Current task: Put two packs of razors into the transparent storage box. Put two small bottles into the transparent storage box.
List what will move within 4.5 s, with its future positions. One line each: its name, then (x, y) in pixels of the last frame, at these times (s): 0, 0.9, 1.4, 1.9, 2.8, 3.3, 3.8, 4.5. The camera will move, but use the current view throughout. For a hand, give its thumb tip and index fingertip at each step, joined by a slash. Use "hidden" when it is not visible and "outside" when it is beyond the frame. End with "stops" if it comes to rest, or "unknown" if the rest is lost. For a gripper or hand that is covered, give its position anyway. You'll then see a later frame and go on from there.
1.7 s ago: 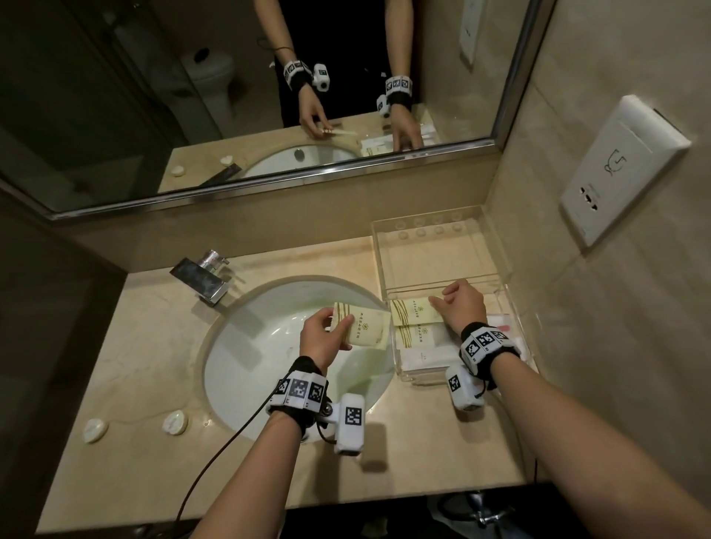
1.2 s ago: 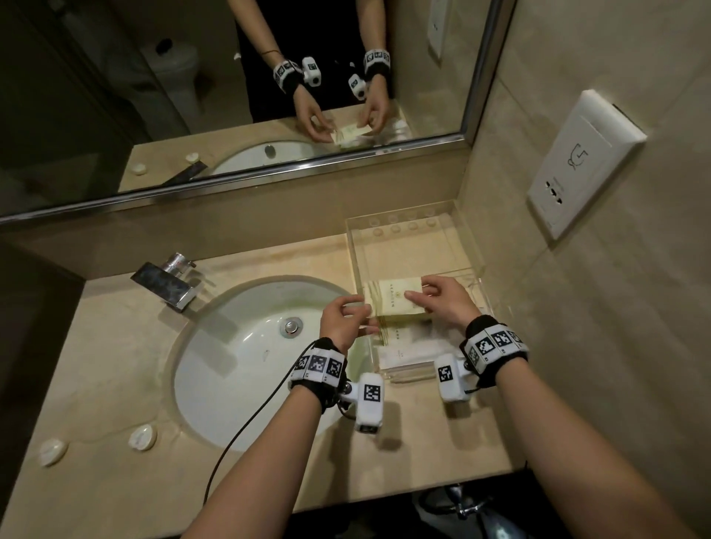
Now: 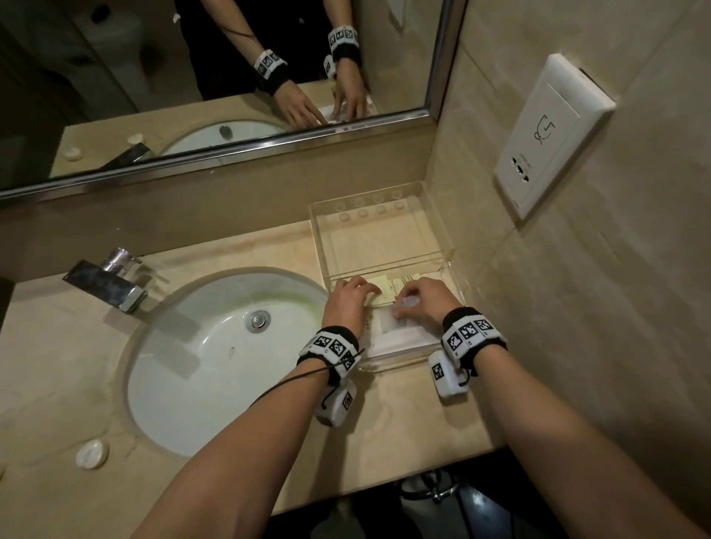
small white round bottle: (92, 453) (92, 453) (92, 453) (92, 453) (92, 453) (92, 453) (92, 453) (78, 458)
left hand: (365, 303)/(378, 291) (366, 308)/(375, 294) (366, 315)/(385, 302) (362, 319)/(386, 303) (355, 304)/(372, 290) (347, 306)/(352, 292) (188, 370)/(192, 367) outside
right hand: (392, 315)/(399, 308) (402, 304)/(405, 294) (398, 304)/(404, 303) (397, 302)/(402, 305) (404, 307)/(410, 300) (412, 294)/(412, 289) (237, 320)/(236, 319) (70, 472)/(67, 454)

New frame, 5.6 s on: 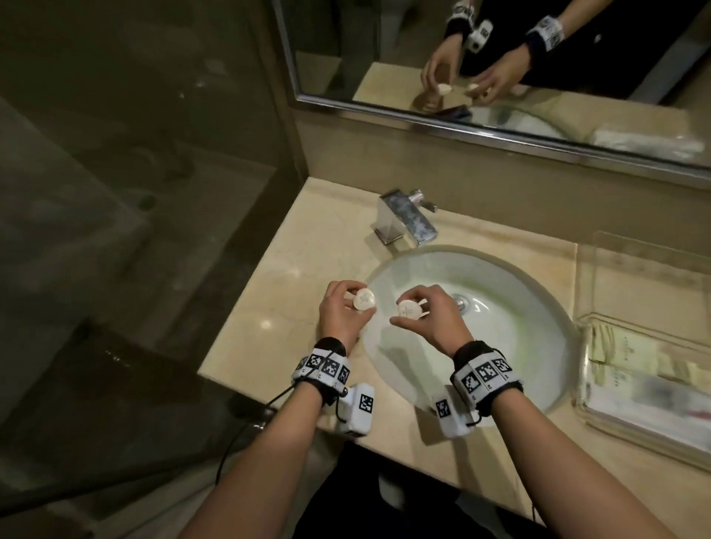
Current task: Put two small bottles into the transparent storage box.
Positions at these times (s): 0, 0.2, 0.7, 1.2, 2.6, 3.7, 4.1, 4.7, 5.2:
small white round bottle: (363, 299) (439, 301) (632, 340) (671, 353) hidden hidden outside stops
small white round bottle: (410, 309) (488, 312) outside outside outside outside outside outside outside
clear-wrapped toiletry with red handle: (675, 400) (675, 400) (675, 400) (675, 400) (675, 400) (675, 400) (675, 400) outside outside
left hand: (375, 311)/(366, 290) (456, 316)/(444, 294) (655, 363)/(652, 337) (696, 376)/(694, 351) (695, 379)/(707, 365) outside (705, 377)/outside (669, 423)/(673, 397) (616, 415)/(629, 403)
right hand: (391, 322)/(400, 306) (466, 322)/(478, 308) (697, 361)/(710, 355) outside outside outside outside (697, 435)/(708, 411) (689, 423)/(694, 418)

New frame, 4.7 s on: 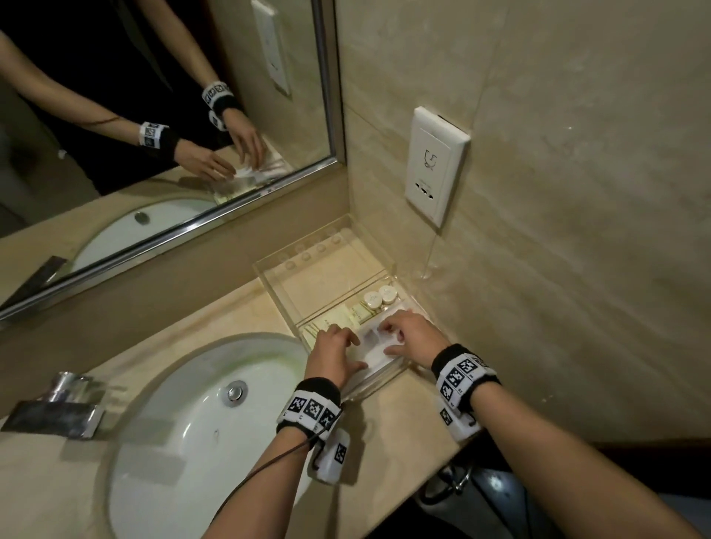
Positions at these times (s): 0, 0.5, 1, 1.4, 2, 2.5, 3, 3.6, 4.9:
left hand: (367, 365)/(357, 345) (349, 388)/(348, 370) (358, 363)/(369, 342) (363, 360)/(363, 330) (336, 356)/(330, 331) (348, 336)/(346, 318) (333, 345)/(344, 319) (326, 373)/(335, 356) (347, 361)/(353, 335)
right hand: (388, 352)/(381, 329) (381, 347)/(382, 339) (368, 340)/(367, 327) (379, 328)/(373, 319) (350, 329)/(347, 315) (367, 308)/(373, 293) (371, 309)/(375, 294) (357, 373)/(353, 362) (382, 339)/(380, 320)

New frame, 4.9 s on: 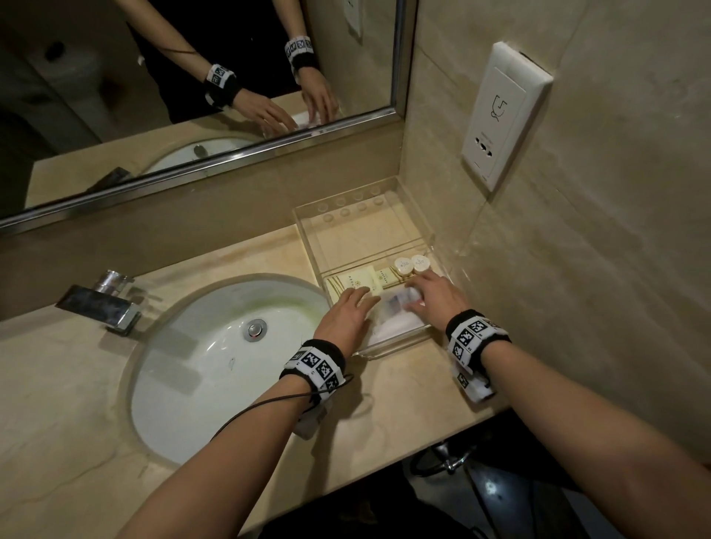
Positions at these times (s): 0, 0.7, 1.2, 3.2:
transparent storage box drawer: (391, 301) (391, 301) (392, 303) (364, 231)
left hand: (366, 317)/(377, 294) (349, 299)/(343, 285) (351, 352)/(346, 336) (336, 287)/(341, 277)
right hand: (406, 304)/(408, 286) (436, 300)/(440, 288) (433, 321)/(436, 326) (407, 261)/(406, 260)

